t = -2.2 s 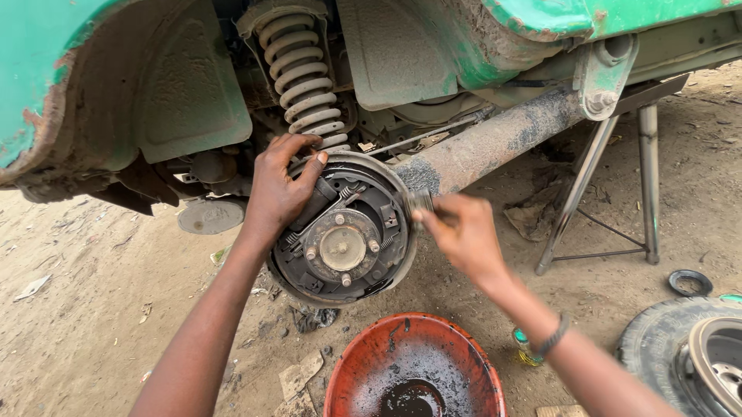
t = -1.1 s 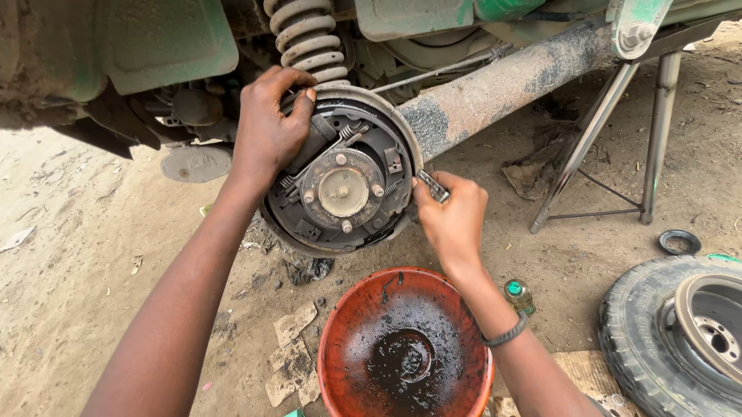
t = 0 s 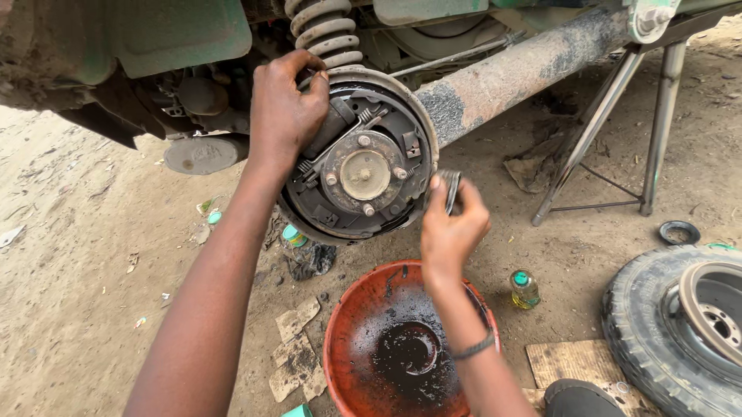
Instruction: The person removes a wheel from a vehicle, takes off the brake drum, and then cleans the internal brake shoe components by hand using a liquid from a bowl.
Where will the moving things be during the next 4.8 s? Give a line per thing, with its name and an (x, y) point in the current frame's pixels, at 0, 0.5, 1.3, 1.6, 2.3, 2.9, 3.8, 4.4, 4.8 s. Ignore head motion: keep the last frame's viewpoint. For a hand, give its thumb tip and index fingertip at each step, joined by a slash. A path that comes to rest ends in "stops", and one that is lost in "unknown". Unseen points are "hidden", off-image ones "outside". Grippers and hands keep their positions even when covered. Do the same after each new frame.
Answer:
small handleless cleaning brush: (448, 190) (451, 185) (404, 233) (449, 177) (410, 229) (356, 257) (269, 186) (259, 181) (360, 233)
left hand: (319, 71)/(319, 63) (315, 72)/(316, 59) (311, 82)/(315, 64) (313, 82)/(316, 62) (310, 77)/(316, 64) (302, 76)/(304, 65) (285, 199)/(284, 205) (281, 187)/(274, 197) (369, 227)/(381, 235)
right hand: (438, 181)/(435, 182) (442, 176)/(439, 185) (405, 213)/(409, 224) (442, 174)/(444, 180) (406, 218)/(404, 218) (351, 253)/(353, 252) (306, 112)/(311, 102) (313, 49)/(312, 56) (321, 64)/(319, 62)

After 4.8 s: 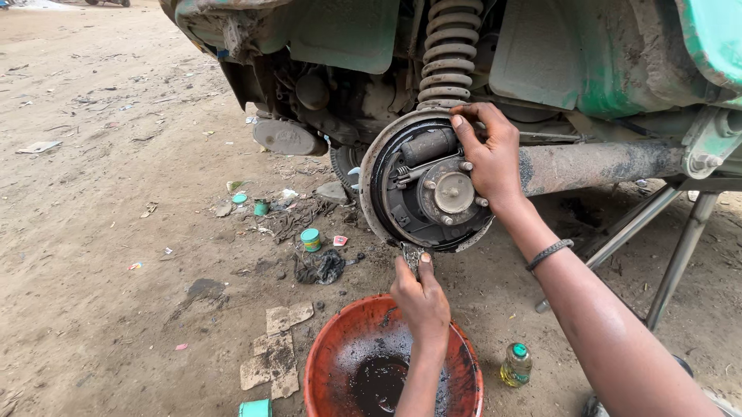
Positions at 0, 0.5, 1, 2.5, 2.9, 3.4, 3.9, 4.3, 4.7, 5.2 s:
small handleless cleaning brush: (414, 257) (409, 262) (394, 256) (387, 221) (407, 264) (375, 238) (377, 149) (402, 130) (372, 192) (399, 256)
left hand: (425, 255)/(430, 266) (414, 253)/(423, 260) (404, 248)/(407, 257) (386, 223)/(386, 218) (406, 259)/(398, 260) (388, 233)/(389, 242) (385, 152)/(374, 154) (405, 142)/(388, 132) (380, 196)/(374, 204) (415, 259)/(407, 255)
right hand: (457, 116)/(453, 114) (461, 121)/(460, 116) (465, 123)/(467, 110) (479, 129)/(476, 124) (481, 130)/(476, 126) (478, 128)/(471, 124) (478, 125)/(473, 123) (475, 126)/(470, 122) stops

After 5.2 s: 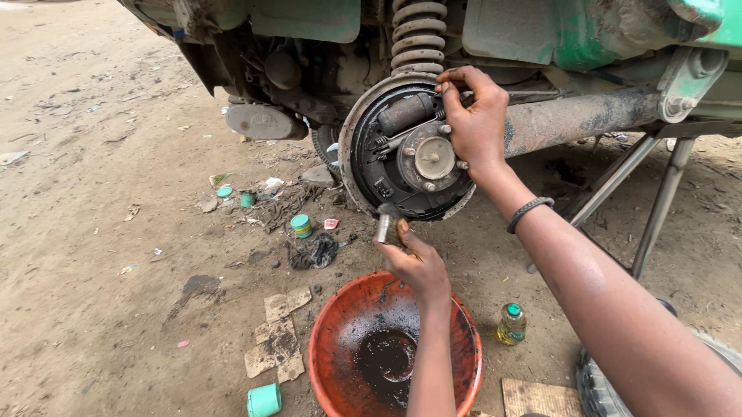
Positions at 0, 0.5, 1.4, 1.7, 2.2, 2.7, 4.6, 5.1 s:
small handleless cleaning brush: (388, 226) (380, 165) (376, 157) (376, 133) (377, 147) (379, 133) (354, 334) (358, 362)
left hand: (404, 227)/(397, 224) (399, 185)/(387, 182) (382, 176)/(369, 169) (380, 159)/(371, 149) (384, 160)/(367, 166) (379, 155)/(369, 158) (362, 348)/(361, 336) (371, 379)/(367, 368)
right hand: (447, 86)/(439, 82) (453, 85)/(445, 80) (452, 88)/(446, 84) (451, 87)/(448, 84) (460, 80)/(455, 79) (457, 85)/(454, 84) unknown

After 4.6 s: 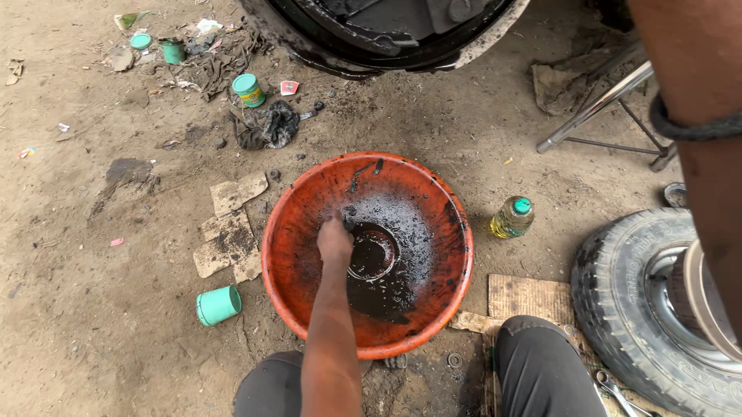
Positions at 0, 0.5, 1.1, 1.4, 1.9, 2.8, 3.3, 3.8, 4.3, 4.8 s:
small handleless cleaning brush: (337, 218) (342, 247) (329, 125) outside outside outside outside outside outside outside
left hand: (347, 234)/(345, 221) (356, 265)/(352, 254) (351, 151)/(330, 111) outside outside outside outside outside outside outside

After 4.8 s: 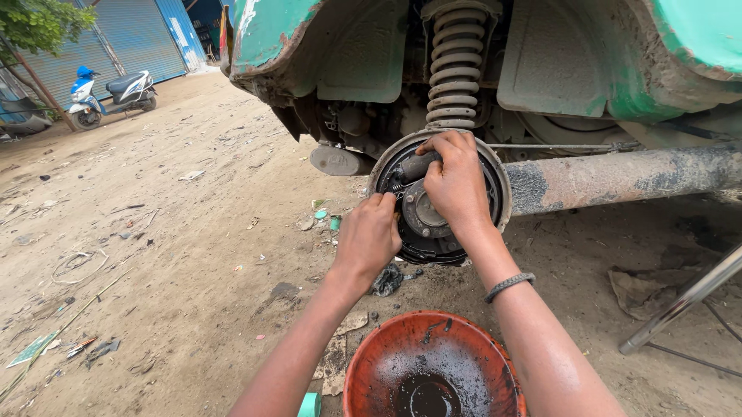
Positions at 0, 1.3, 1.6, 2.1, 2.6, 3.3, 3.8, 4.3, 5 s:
small handleless cleaning brush: (394, 203) (386, 171) (397, 169) (402, 175) (395, 199) (421, 238) (403, 232) (413, 240) (426, 267)
left hand: (388, 211)/(388, 200) (384, 183)/(376, 175) (395, 180)/(388, 177) (395, 186)/(392, 176) (405, 222)/(396, 215) (428, 249)/(417, 242) (418, 240)/(406, 237) (421, 242)/(413, 243) (434, 265)/(427, 265)

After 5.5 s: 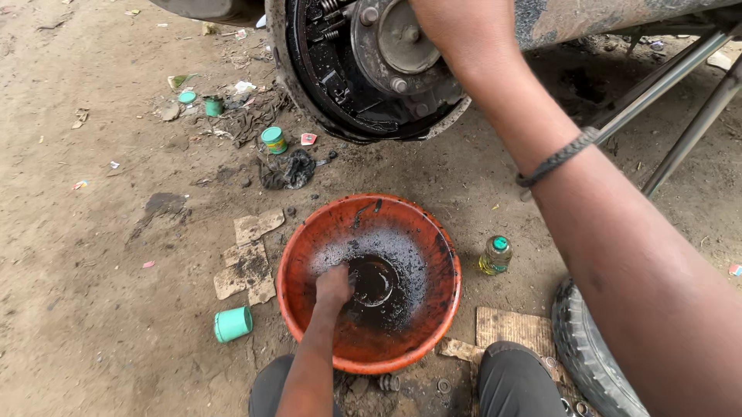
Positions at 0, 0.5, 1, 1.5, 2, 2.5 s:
small handleless cleaning brush: (349, 273) (397, 312) (462, 140) outside outside outside
left hand: (350, 285)/(345, 272) (399, 326)/(391, 308) (457, 169)/(452, 170) (585, 55)/(581, 29) outside outside

